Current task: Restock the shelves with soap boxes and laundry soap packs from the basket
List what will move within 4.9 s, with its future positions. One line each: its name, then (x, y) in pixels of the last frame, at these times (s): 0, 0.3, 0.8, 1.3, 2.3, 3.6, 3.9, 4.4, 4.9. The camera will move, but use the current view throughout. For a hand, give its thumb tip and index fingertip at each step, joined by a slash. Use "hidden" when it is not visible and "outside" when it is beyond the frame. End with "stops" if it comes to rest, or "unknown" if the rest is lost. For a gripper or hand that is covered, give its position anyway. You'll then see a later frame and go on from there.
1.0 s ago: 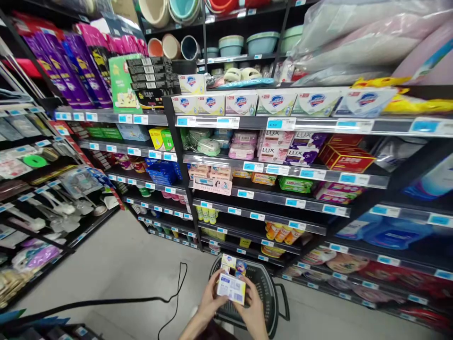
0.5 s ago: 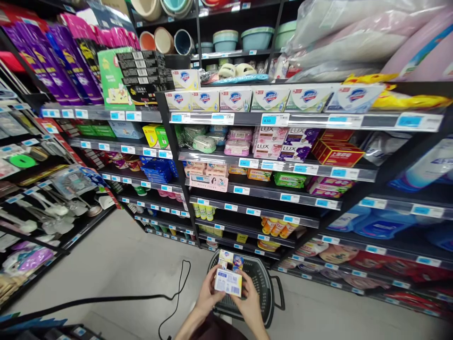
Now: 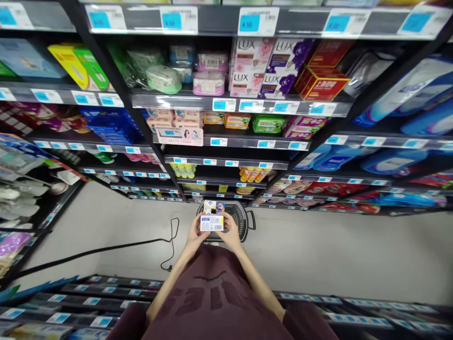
white and yellow soap box: (212, 223) (214, 223) (214, 223) (214, 222) (212, 226) (203, 230) (204, 229) (204, 227) (203, 231)
left hand: (210, 230)/(203, 213) (212, 230)/(205, 213) (213, 229)/(206, 213) (213, 228)/(206, 213) (211, 231)/(208, 217) (193, 227)/(211, 224) (194, 226)/(212, 223) (194, 224)/(205, 217) unknown
right hand: (215, 229)/(220, 213) (217, 229)/(223, 213) (218, 229)/(224, 213) (218, 228)/(225, 212) (213, 234)/(216, 218) (214, 230)/(214, 224) (215, 229)/(214, 223) stops

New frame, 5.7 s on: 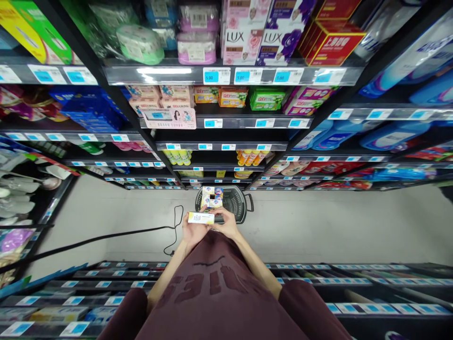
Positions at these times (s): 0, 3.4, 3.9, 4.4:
white and yellow soap box: (201, 218) outside outside outside
right hand: (209, 224)/(211, 214) outside outside (212, 203)/(210, 198)

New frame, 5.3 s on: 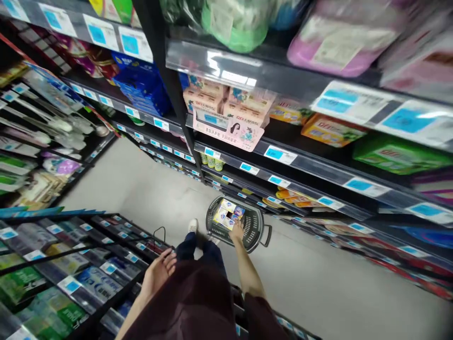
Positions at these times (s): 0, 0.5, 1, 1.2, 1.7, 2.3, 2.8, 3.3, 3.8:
white and yellow soap box: (229, 224) (229, 228) (210, 249) (204, 242) (174, 221) (168, 220) (172, 219) (174, 212) (169, 212)
left hand: (166, 257)/(170, 249) (173, 256)/(176, 251) (180, 242)/(182, 240) (179, 237)/(182, 236) (167, 219)/(170, 217) (156, 222)/(164, 216) (161, 219)/(168, 215) (165, 209)/(169, 207) unknown
right hand: (231, 233)/(235, 219) (228, 236)/(234, 231) (208, 257)/(212, 257) (202, 250)/(206, 248) (174, 232)/(178, 220) (174, 223)/(177, 221) (179, 224)/(178, 223) (179, 218)/(179, 214) (176, 219)/(178, 213)

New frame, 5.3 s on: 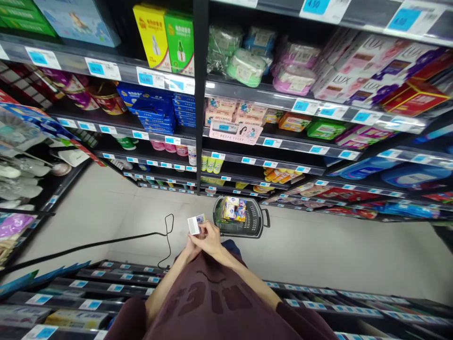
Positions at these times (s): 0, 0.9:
right hand: (191, 234)/(198, 230) (211, 224)/(210, 220)

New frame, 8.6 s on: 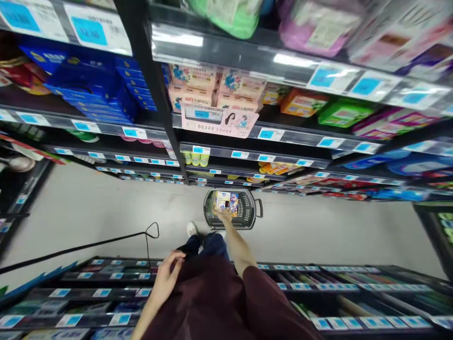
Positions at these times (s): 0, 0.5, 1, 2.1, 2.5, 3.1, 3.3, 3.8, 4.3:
white and yellow soap box: (220, 204) (220, 214) hidden (169, 243) (168, 245) (169, 245) (174, 248) (191, 253) (196, 256)
left hand: (182, 259)/(185, 258) (182, 258)/(184, 257) (188, 251)/(187, 239) (160, 254)/(161, 242) (157, 252)/(159, 245) (168, 253)/(164, 242) (180, 259)/(169, 243) (184, 264)/(173, 242) (184, 271)/(175, 250)
right hand: (217, 210)/(227, 208) (217, 218)/(221, 219) unknown

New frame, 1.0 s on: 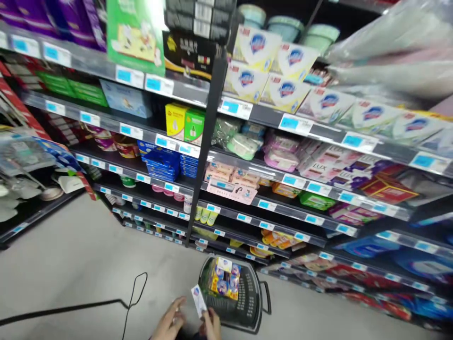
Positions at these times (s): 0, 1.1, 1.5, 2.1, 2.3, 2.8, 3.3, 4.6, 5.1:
white and yellow soap box: hidden (178, 287) (176, 290) (177, 290) (181, 295) (196, 305) (200, 310) (188, 310) (185, 301)
left hand: (187, 313)/(186, 300) (168, 297)/(169, 286) (164, 296)/(166, 290) (174, 300)/(170, 289) (183, 313)/(175, 291) (186, 320)/(181, 287) (184, 331)/(181, 298) (182, 334)/(182, 306) (176, 323)/(182, 301)

